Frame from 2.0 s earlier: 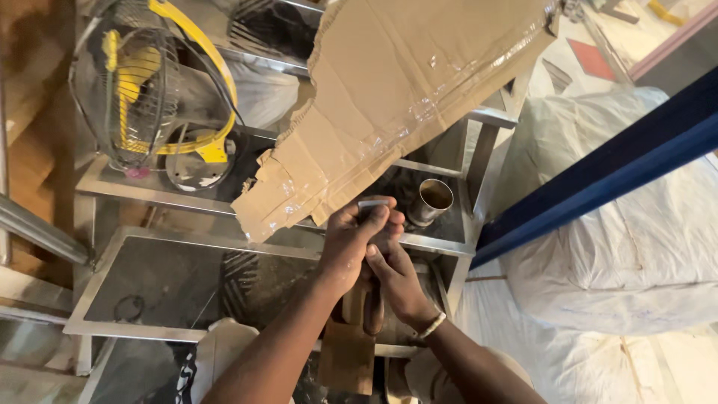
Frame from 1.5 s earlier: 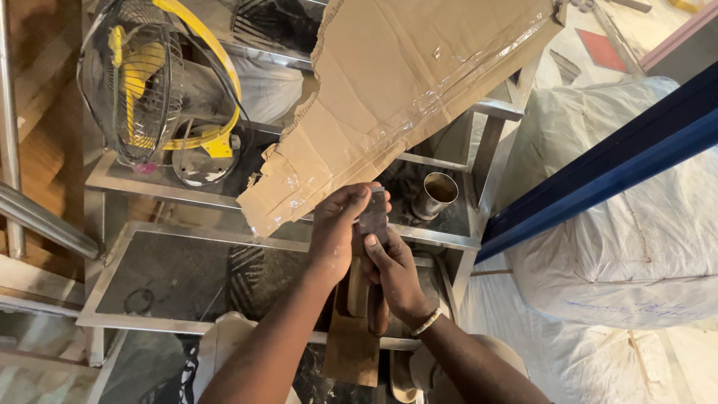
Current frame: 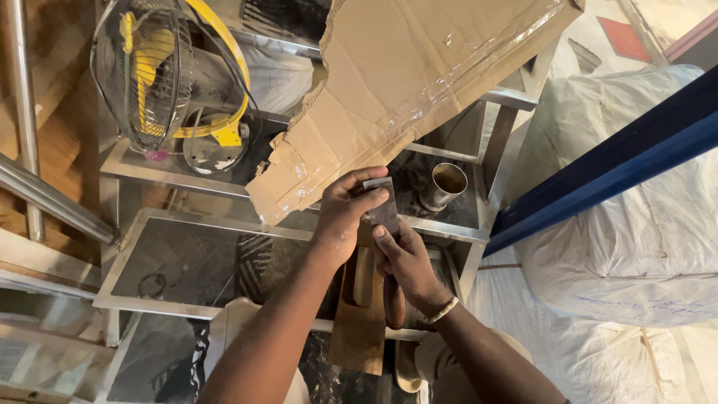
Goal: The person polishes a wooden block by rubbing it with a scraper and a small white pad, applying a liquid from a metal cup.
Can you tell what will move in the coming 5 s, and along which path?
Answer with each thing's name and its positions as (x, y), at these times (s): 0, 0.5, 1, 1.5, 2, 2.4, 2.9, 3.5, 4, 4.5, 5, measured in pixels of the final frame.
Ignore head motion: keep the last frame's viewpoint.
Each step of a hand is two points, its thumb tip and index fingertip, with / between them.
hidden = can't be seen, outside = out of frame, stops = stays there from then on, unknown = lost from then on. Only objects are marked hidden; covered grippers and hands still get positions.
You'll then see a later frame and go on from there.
wide chisel with wooden handle: (388, 251) (393, 247) (388, 250) (388, 249) (383, 250) (396, 242) (412, 231) (433, 234) (433, 278) (418, 270) (422, 256)
left hand: (383, 196)/(383, 174) (374, 189)/(368, 170) (380, 197)/(381, 173) (366, 179)/(366, 177) (366, 180)/(365, 179) (353, 174)/(354, 175) (365, 181)/(366, 175) (369, 196)/(364, 197) (352, 286)/(366, 260) (370, 290)/(356, 279) (370, 286)/(360, 263)
right hand: (379, 228)/(374, 233) (385, 221)/(383, 232) (378, 224)/(376, 237) (375, 229)/(368, 230) (368, 235)/(365, 235) (385, 225)/(385, 231) (380, 229)/(390, 191) (394, 236)/(403, 195) (394, 291)/(385, 269) (387, 271)/(377, 256) (390, 259)/(380, 244)

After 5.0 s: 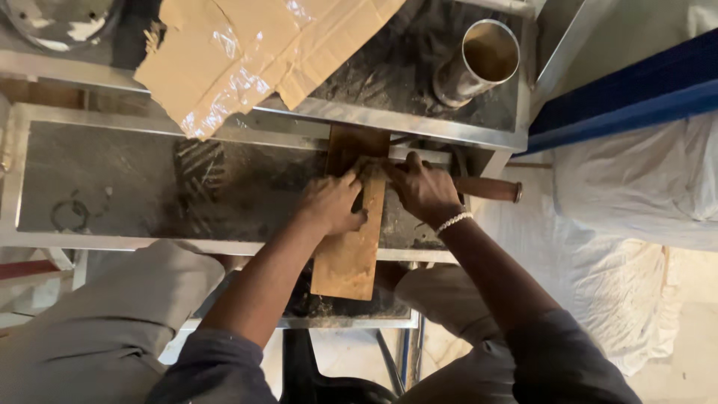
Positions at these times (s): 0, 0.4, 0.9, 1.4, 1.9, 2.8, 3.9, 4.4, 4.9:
wide chisel with wooden handle: (440, 182) (444, 189) (440, 184) (441, 192) (446, 213) (445, 214) (442, 188) (444, 224) (448, 237)
left hand: (367, 221)/(354, 188) (375, 241)/(359, 200) (380, 227)/(361, 188) (387, 229)/(362, 190) (371, 260)/(361, 221) (375, 246)/(360, 220) (378, 221)/(357, 188) (378, 244)/(366, 216) (362, 281)/(361, 226)
right hand: (396, 186)/(382, 165) (400, 200)/(389, 181) (389, 190)/(379, 171) (391, 189)/(379, 166) (391, 212)/(378, 197) (392, 215)/(381, 202) (391, 192)/(379, 171) (390, 221)/(382, 208) (400, 218)/(383, 204)

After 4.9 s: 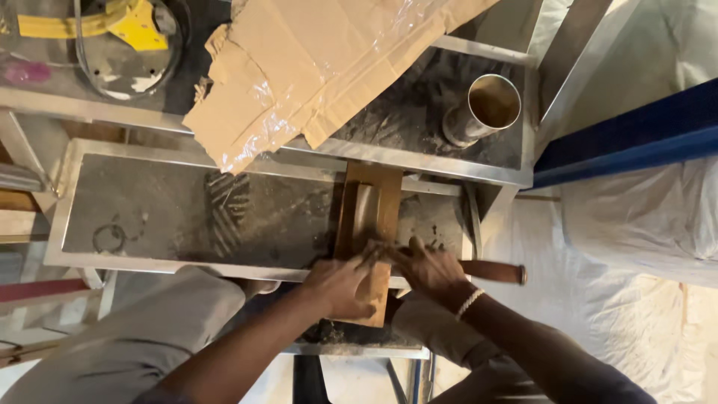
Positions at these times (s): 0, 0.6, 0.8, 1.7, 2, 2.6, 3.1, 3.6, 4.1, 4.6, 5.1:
wide chisel with wooden handle: (448, 265) (444, 198) (452, 266) (449, 315) (440, 369) outside outside outside outside outside (437, 349)
left hand: (364, 306)/(365, 252) (374, 252)/(364, 213) (367, 300)/(365, 251) (347, 364)/(346, 325) (373, 317)/(379, 279) outside/(514, 362) (490, 371)/(481, 341) (506, 380)/(484, 353) (487, 374)/(485, 346) (461, 339)/(457, 322) (421, 277)/(440, 218)
right hand: (402, 246)/(386, 232) (404, 212)/(400, 204) (403, 252)/(387, 240) (395, 323)/(368, 307) (435, 333)/(405, 337) outside outside/(446, 399) outside/(450, 391) outside/(455, 391) (477, 382)/(419, 376) (451, 297)/(416, 301)

